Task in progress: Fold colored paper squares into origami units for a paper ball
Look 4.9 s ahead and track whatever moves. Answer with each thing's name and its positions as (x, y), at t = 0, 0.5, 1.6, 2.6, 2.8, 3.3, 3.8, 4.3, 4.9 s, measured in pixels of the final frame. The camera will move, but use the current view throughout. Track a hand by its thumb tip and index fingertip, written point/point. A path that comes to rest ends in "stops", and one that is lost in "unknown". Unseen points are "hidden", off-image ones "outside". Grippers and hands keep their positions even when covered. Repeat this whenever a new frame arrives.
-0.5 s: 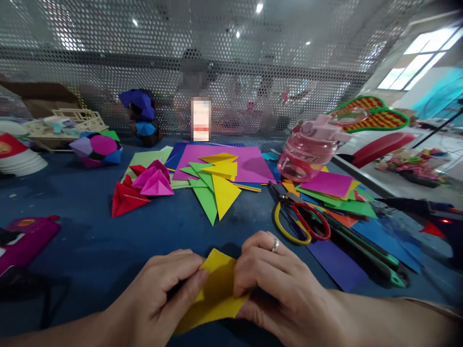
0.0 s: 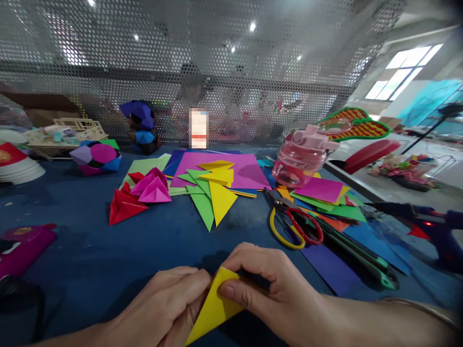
yellow folded paper triangle: (216, 305) (227, 286) (231, 268) (225, 281) (217, 306) (215, 255) (212, 256) (211, 257) (207, 260)
left hand: (201, 293)/(208, 318) (218, 285)/(202, 327) (208, 261)/(216, 269) (222, 285)/(219, 303) (229, 313)/(221, 341) (217, 255)/(212, 269) (213, 259)/(206, 272) (214, 260)/(207, 276) (212, 264)/(204, 282)
right hand: (221, 288)/(217, 289) (236, 269)/(241, 281) (248, 250)/(251, 268) (242, 261)/(251, 277) (225, 301)/(237, 308) (241, 266)/(240, 243) (236, 273)/(237, 253) (235, 270)/(234, 244) (234, 265)/(233, 271)

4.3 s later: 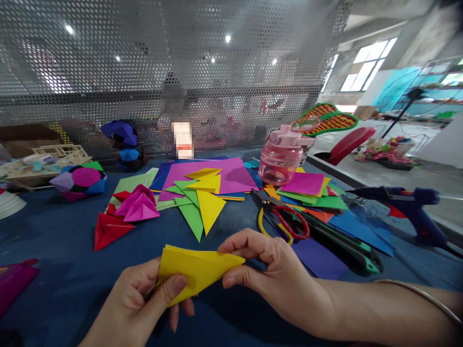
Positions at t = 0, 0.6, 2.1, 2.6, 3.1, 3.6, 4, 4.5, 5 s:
yellow folded paper triangle: (194, 269) (191, 273) (198, 327) (201, 302) (195, 332) (191, 253) (195, 247) (197, 253) (201, 242)
left hand: (196, 272)/(193, 290) (195, 276)/(191, 296) (186, 288)/(213, 268) (200, 288)/(195, 310) (202, 303)/(194, 334) (181, 256)/(185, 261) (170, 250)/(170, 250) (156, 250)/(168, 242) (176, 265)/(169, 271)
right hand: (217, 279)/(216, 253) (217, 274)/(218, 280) (219, 282)/(217, 296) (217, 260)/(218, 265) (225, 269)/(212, 277) (219, 261)/(232, 272) (218, 260)/(231, 267) (226, 255)/(233, 268) (226, 232)/(233, 247)

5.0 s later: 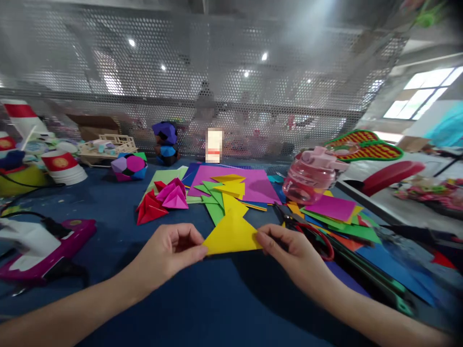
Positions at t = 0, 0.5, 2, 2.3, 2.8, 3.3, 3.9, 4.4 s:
yellow folded paper triangle: (231, 236) (227, 277) (227, 271) (227, 272) (223, 277) (225, 274) (232, 274) (226, 277)
left hand: (211, 249)/(203, 253) (210, 264)/(227, 269) (211, 321)/(234, 324) (214, 324)/(233, 330) unknown
right hand: (255, 233)/(258, 249) (250, 255)/(244, 258) (249, 266)/(250, 250) (258, 260)/(253, 247) (264, 254)/(254, 245) stops

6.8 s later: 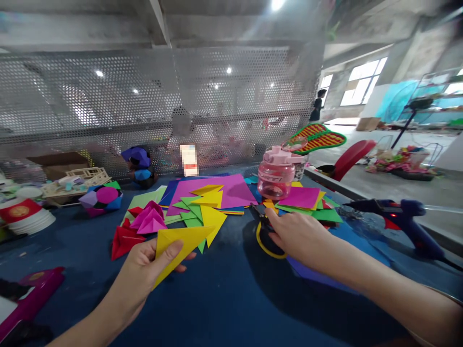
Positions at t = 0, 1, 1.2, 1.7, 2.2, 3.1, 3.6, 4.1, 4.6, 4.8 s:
yellow folded paper triangle: (179, 247) (171, 254) (170, 256) (170, 260) (172, 261) (171, 262) (171, 263) (176, 271) stops
scissors with red and yellow handles: (268, 231) (262, 259) (260, 269) (257, 273) (257, 275) (258, 276) (257, 276) (255, 283) stops
left hand: (187, 241)/(191, 239) (180, 249)/(182, 257) (179, 250)/(181, 256) (179, 252)/(184, 259) (180, 254)/(185, 262) (181, 256)/(183, 268) (182, 254)/(182, 267) (186, 264)/(192, 277) stops

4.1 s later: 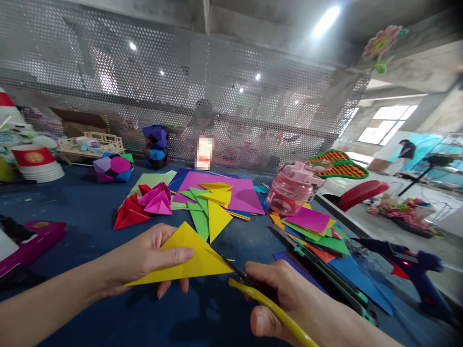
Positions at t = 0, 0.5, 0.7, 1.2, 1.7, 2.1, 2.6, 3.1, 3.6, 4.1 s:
right hand: (242, 325)/(259, 312) (243, 319)/(257, 311) (249, 326)/(257, 310) (250, 330)/(255, 309) (247, 331)/(262, 312) (239, 336)/(263, 312) (235, 333)/(260, 316) (236, 340)/(257, 319) (245, 320)/(258, 304) outside/(260, 313)

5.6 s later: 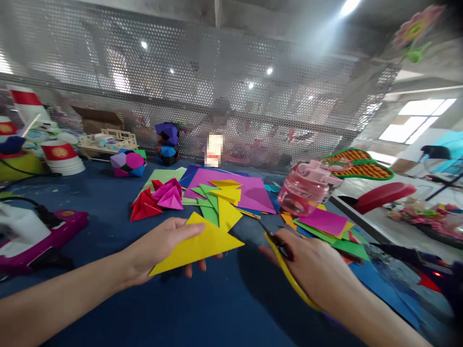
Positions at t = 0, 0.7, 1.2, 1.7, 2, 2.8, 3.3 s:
yellow folded paper triangle: (198, 243) (200, 246) (216, 216) (208, 250) (207, 257) (238, 253) (222, 246)
left hand: (209, 226)/(219, 244) (203, 225)/(216, 242) (194, 206)/(207, 225) (203, 234)/(206, 224) (204, 240)/(208, 232) (190, 201)/(193, 209) (192, 204)/(196, 205)
right hand: (263, 248)/(278, 250) (246, 257)/(237, 239) (240, 224)/(234, 225) (222, 254)/(218, 231) (221, 268)/(206, 247) (247, 274)/(234, 266) (239, 256)/(222, 246)

